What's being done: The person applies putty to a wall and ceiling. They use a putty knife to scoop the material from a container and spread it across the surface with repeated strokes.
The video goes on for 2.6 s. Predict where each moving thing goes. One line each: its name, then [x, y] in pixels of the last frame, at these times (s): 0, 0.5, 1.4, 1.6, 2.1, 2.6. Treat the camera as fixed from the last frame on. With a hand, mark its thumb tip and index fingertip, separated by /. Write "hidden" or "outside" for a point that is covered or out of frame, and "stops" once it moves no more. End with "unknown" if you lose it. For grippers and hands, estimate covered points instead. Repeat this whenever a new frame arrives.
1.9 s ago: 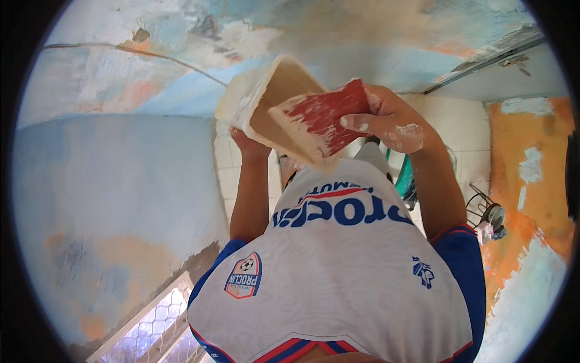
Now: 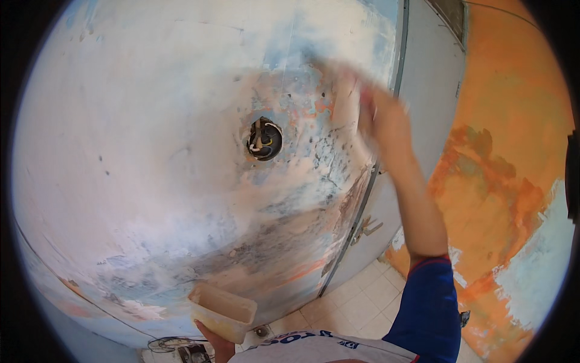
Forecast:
red putty scraper: [364, 102] [330, 140] [348, 31] [311, 184] [335, 154] [371, 108]
white plastic putty container: [222, 311] [221, 323] [231, 319] [228, 326] [235, 324] [235, 323]
left hand: [196, 322]/[209, 306] [196, 331]/[210, 314] [203, 327]/[220, 313] [203, 333]/[221, 318] stops
right hand: [361, 100]/[349, 73] [339, 139]/[332, 124] [351, 39]/[347, 21] [316, 200]/[306, 184] [353, 9]/outside [367, 97]/[355, 75]

